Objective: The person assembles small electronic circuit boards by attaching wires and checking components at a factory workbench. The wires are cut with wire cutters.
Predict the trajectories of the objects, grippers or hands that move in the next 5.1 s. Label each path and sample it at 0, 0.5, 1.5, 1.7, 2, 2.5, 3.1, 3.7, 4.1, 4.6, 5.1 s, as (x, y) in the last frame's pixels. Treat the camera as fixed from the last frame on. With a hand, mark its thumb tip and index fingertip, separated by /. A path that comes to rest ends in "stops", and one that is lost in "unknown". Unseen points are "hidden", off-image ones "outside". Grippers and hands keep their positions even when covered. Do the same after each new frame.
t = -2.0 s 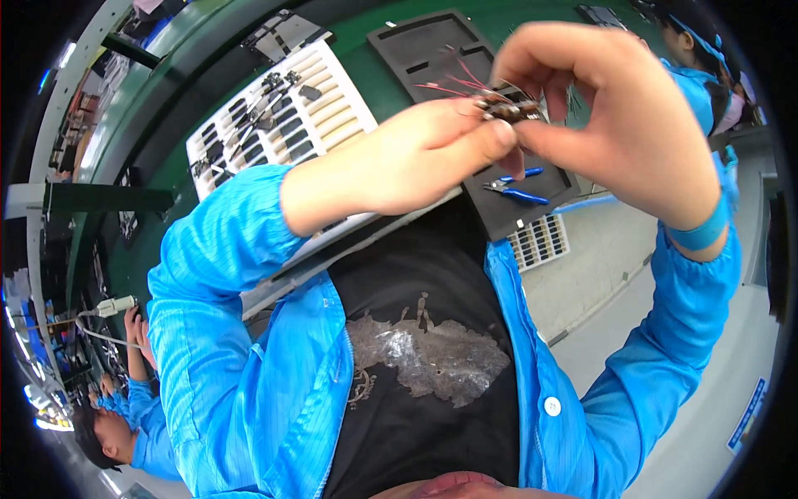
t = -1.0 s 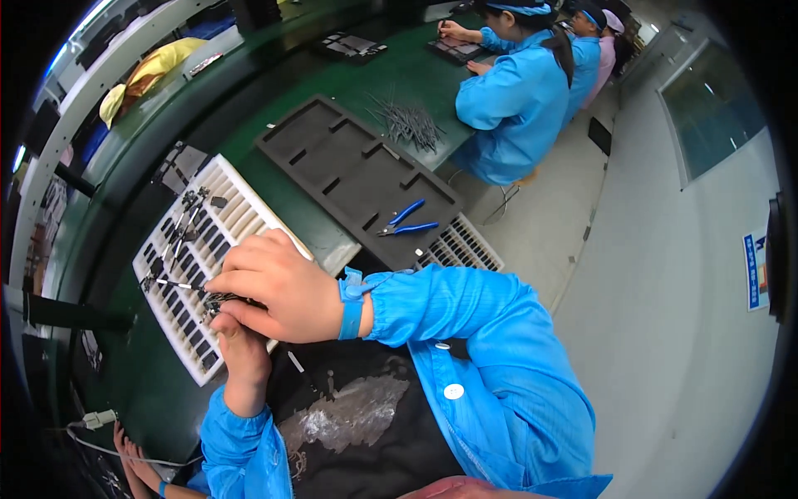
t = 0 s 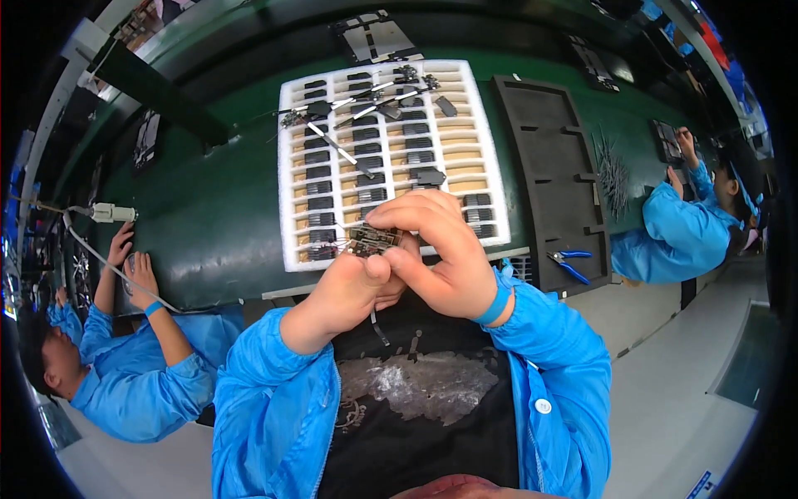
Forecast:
bunch of small circuit boards with wires: (372, 240) (224, 158) (206, 172) (202, 178) (196, 182) (191, 189) (242, 226) (358, 259) (362, 241) (363, 217) (362, 211)
circuit board with ribbon cable and black module: (429, 82) (429, 82) (453, 79) (426, 33) outside (338, 55) hidden hidden hidden hidden hidden
small black speaker module: (429, 177) (429, 177) (429, 177) (429, 177) (429, 177) (429, 177) (429, 177) (427, 178) (446, 180) (432, 213) (419, 225)
left hand: (372, 255)/(411, 266) (225, 143)/(257, 163) (212, 162)/(236, 170) (209, 166)/(233, 174) (203, 172)/(224, 180) (191, 184)/(215, 191) (244, 228)/(278, 246) (379, 271)/(396, 272) (386, 251)/(396, 252) (392, 229)/(398, 238) (388, 221)/(400, 226)
right hand: (388, 259)/(383, 221) (474, 91)/(474, 81) (460, 92)/(460, 84) (431, 44)/(428, 38) outside (341, 37)/(340, 40) (402, 72)/(393, 56) (436, 187)/(432, 176) (443, 189)/(447, 185) (432, 220)/(424, 211) (418, 232)/(419, 226)

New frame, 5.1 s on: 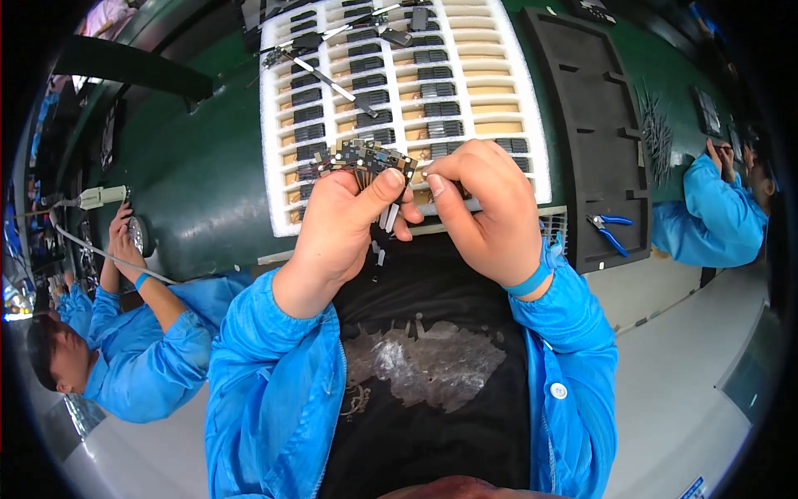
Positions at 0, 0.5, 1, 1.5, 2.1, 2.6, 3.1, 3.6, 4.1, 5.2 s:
bunch of small circuit boards with wires: (362, 157) (363, 159) (357, 162) (356, 165) (356, 172) (355, 165) (373, 158) (368, 164) (383, 178) (223, 158)
circuit board with ribbon cable: (403, 165) (406, 166) (402, 169) (399, 172) (397, 176) (399, 172) (404, 173) (401, 187) (420, 198) outside
small black speaker module: (439, 175) (430, 174) hidden hidden hidden hidden hidden hidden (469, 158) hidden
left hand: (396, 168)/(413, 175) (398, 170)/(416, 177) (395, 172)/(408, 177) (391, 172)/(405, 177) (394, 179)/(405, 178) (400, 176)/(409, 179) (403, 186)/(387, 212) (391, 211)/(392, 201) (393, 228)/(391, 218) (242, 167)/(253, 176)
right hand: (437, 183)/(438, 176) (426, 189)/(431, 179) (426, 188)/(428, 179) (421, 192)/(422, 180) (420, 193)/(423, 184) (425, 190)/(431, 180) (420, 189)/(434, 195) (428, 195)/(450, 199) (442, 180)/(476, 180) outside

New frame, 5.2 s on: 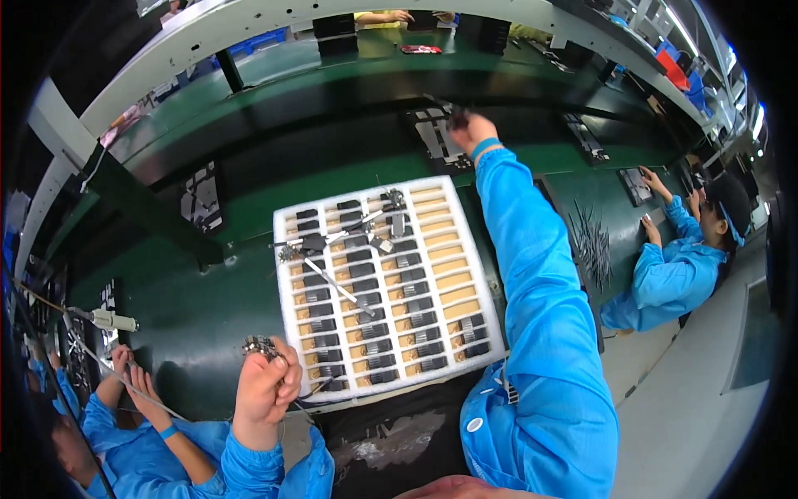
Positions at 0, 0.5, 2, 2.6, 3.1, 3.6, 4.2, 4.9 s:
bunch of small circuit boards with wires: (261, 348) (288, 379) (358, 386) (348, 369) (349, 369) (358, 369) (365, 369) (350, 377)
circuit board with ribbon cable: (456, 119) (362, 156) stops
stack of black speaker modules: (471, 322) (471, 322) (471, 322) (471, 322) (462, 316) (438, 286) (408, 305) (414, 299)
left hand: (280, 358)/(285, 363) (310, 402)/(310, 396) (377, 402)/(394, 400) (369, 379)/(378, 379) (370, 380)/(382, 380) (377, 381)/(388, 381) (384, 382)/(399, 375) (371, 382)/(382, 377)
right hand: (462, 105)/(453, 106) (535, 176)/(524, 168) (495, 296)/(496, 295) (476, 317)/(477, 313) (473, 315)/(471, 304) (443, 295)/(448, 283) (421, 311)/(411, 295) (420, 316)/(420, 307)

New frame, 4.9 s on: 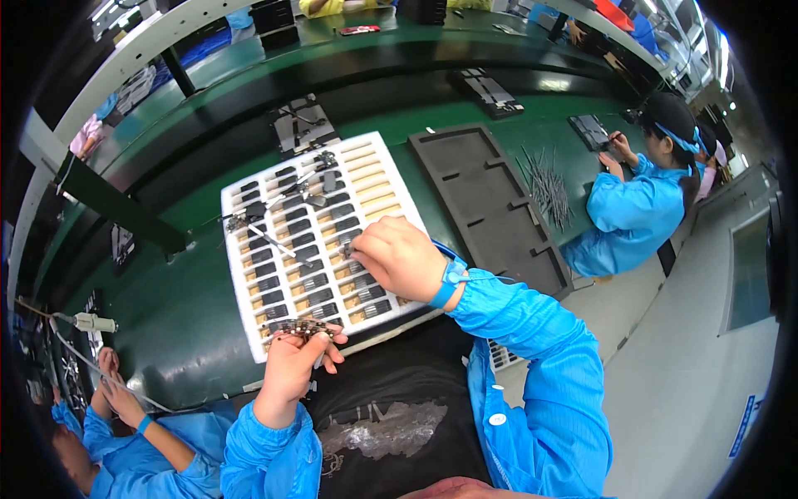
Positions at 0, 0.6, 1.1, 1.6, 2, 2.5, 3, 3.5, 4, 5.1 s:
bunch of small circuit boards with wires: (303, 329) (311, 303) (306, 307) (310, 310) (310, 311) (308, 305) (306, 319) (253, 310) (254, 309) (291, 314)
circuit board with ribbon cable: hidden (345, 307) (342, 309) (344, 313) (346, 313) (344, 309) (341, 327) (409, 137) (442, 63) hidden
small black speaker module: (352, 249) (381, 296) (378, 315) (378, 317) (379, 317) (376, 314) (373, 324) (424, 185) hidden hidden
left hand: (324, 333)/(335, 328) (340, 311)/(349, 313) (339, 312)/(344, 314) (339, 314)/(344, 316) (343, 315)/(343, 310) (346, 314)/(342, 316) (342, 338)/(336, 335) (247, 306)/(287, 317) (245, 302)/(278, 292) (291, 311)/(321, 308)
right hand: (362, 259)/(359, 248) (370, 299)/(366, 297) (360, 320)/(361, 318) (359, 324)/(359, 324) (356, 323)/(358, 323) (354, 320)/(357, 322) (353, 336)/(362, 333) (426, 148)/(418, 161) (451, 49)/(442, 54) (370, 255)/(360, 238)

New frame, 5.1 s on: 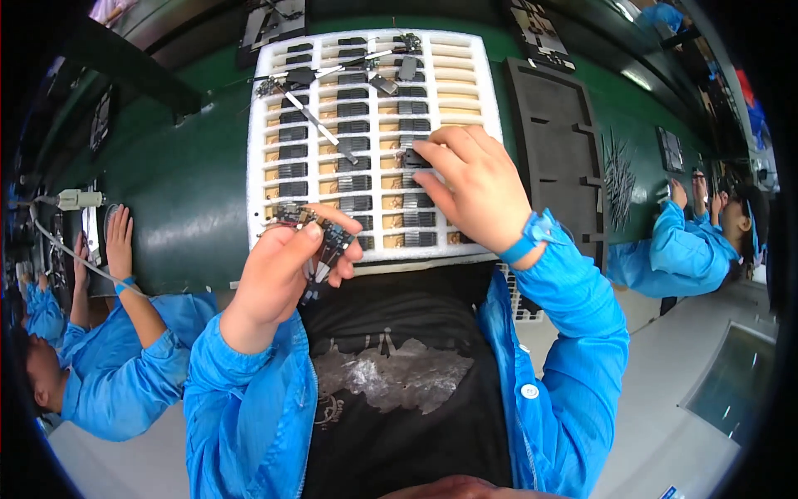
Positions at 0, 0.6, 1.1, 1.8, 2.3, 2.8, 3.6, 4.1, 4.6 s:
bunch of small circuit boards with wires: (312, 225) (315, 227) (334, 223) (325, 234) (323, 233) (327, 235) (319, 243) (320, 247) (320, 250)
circuit board with ribbon cable: (337, 238) (352, 235) (373, 234) (372, 239) (365, 237) (371, 240) (372, 250) stops
small black speaker module: (418, 158) (418, 160) (438, 230) (427, 258) (411, 260) (418, 258) (410, 258) (411, 256) hidden
left hand: (314, 221)/(353, 225) (331, 226)/(364, 225) (345, 220)/(374, 229) (344, 231)/(366, 237) (338, 228)/(365, 235) (342, 232)/(368, 235) (355, 247)/(364, 238) stops
right hand: (431, 174)/(427, 150) (434, 175)/(432, 163) (428, 231)/(421, 225) (400, 255)/(403, 247) (393, 260)/(397, 251) (394, 259)/(397, 252) (389, 261)/(388, 265) (387, 259)/(386, 264) (389, 263)/(393, 262)

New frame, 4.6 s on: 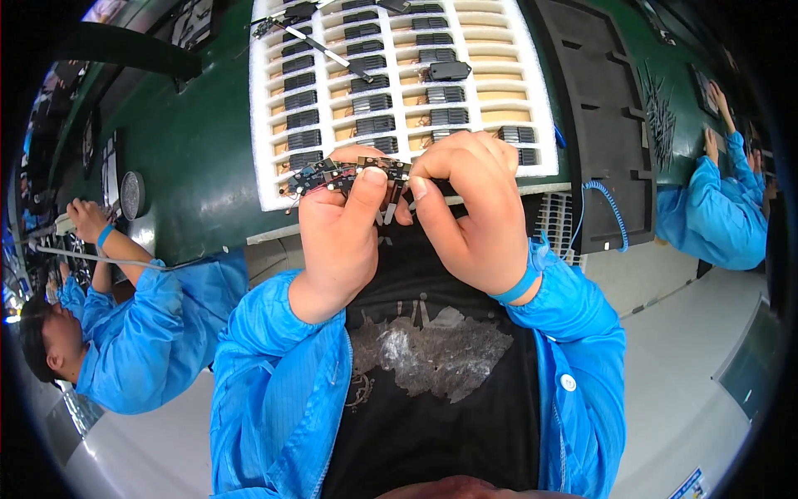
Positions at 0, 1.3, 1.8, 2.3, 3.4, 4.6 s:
bunch of small circuit boards with wires: (332, 176) (343, 178) (214, 257) (158, 439) (275, 297) (370, 171)
circuit board with ribbon cable: (394, 170) (401, 185) (439, 12) hidden hidden outside
small black speaker module: hidden hidden (491, 59) hidden hidden outside
small black speaker module: (448, 71) (448, 71) (448, 71) (448, 71) (456, 69) (510, 152)
left hand: (372, 166)/(382, 155) (389, 184)/(393, 186) (212, 303)/(296, 299) outside (293, 343)/(412, 326) (405, 173)/(441, 170)
right hand: (418, 187)/(422, 184) (421, 200)/(435, 197) (455, 21)/(471, 49) outside (468, 85)/(457, 56) (481, 149)/(469, 140)

